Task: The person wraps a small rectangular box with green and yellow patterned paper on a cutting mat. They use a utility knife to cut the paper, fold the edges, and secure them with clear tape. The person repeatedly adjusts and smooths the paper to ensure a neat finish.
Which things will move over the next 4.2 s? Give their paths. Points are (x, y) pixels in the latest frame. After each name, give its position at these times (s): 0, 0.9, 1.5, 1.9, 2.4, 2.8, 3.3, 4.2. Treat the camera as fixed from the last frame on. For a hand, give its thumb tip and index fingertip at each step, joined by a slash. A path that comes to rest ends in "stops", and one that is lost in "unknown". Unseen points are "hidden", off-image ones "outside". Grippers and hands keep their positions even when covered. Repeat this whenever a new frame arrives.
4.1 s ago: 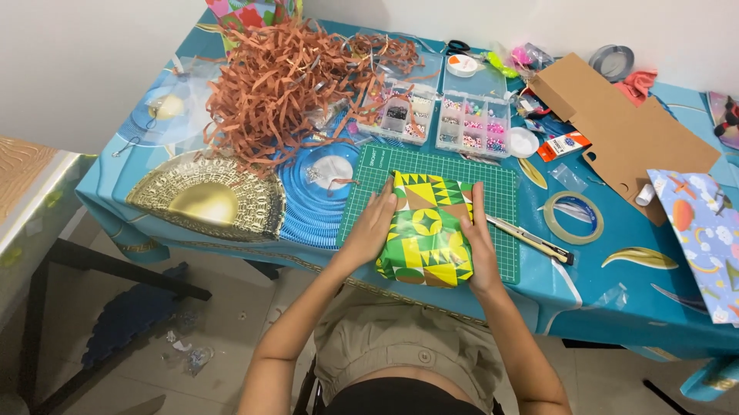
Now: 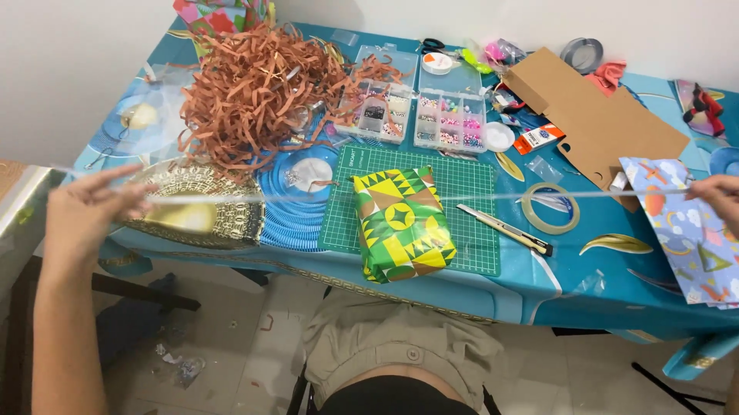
green and yellow wrapped box: (402, 224) (402, 224) (402, 224) (402, 224) (401, 224) (471, 184) (393, 219) (393, 219)
thin silver ribbon: (398, 197) (430, 208) (448, 198) (523, 186) (455, 205) (370, 202) (463, 209) (463, 187)
left hand: (145, 192)/(143, 166) (356, 226)/(357, 230) (340, 189)/(338, 196) (336, 179)/(344, 169) (332, 188)/(337, 180) (335, 194)/(340, 193) (339, 198)/(343, 195) (323, 131)/(329, 152)
right hand: (680, 187)/(675, 198) (468, 213)/(460, 210) (466, 196)/(472, 212) (447, 173)/(440, 169) (425, 267)/(396, 275) (524, 157)/(498, 106) (432, 170)/(437, 163) (519, 152)/(485, 163)

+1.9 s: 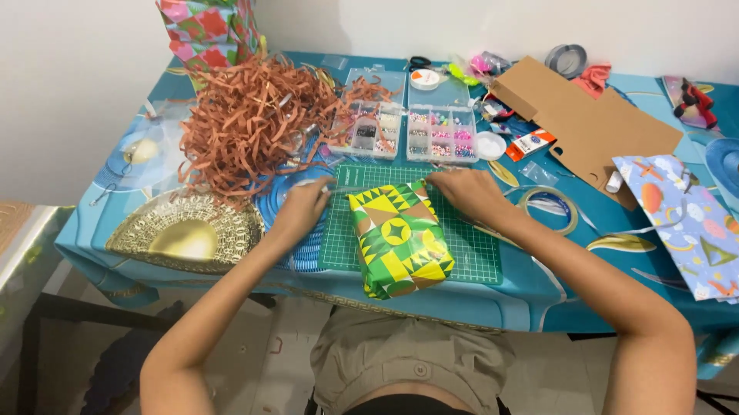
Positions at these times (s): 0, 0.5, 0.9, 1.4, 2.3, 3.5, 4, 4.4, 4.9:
green and yellow wrapped box: (400, 239) (394, 236) (454, 194) (385, 233) (385, 233) (390, 232) (427, 200) (390, 222) (390, 222)
thin silver ribbon: (514, 191) (449, 214) (364, 217) (456, 218) (449, 197) (450, 274) (353, 214) (465, 249) (462, 207)
left hand: (329, 196)/(337, 186) (326, 205)/(331, 197) (329, 212)/(334, 210) (333, 215)/(337, 211) (309, 152)/(317, 172) (324, 175)/(344, 168) (325, 197)/(332, 190) (320, 224)/(338, 217) (294, 148)/(334, 166)
right hand: (438, 183)/(431, 180) (420, 278)/(391, 288) (502, 164)/(475, 116) (421, 182)/(426, 175) (500, 160)/(470, 172) (411, 297)/(411, 238) (450, 264)/(473, 205) (437, 273)/(431, 210) (575, 154)/(523, 161)

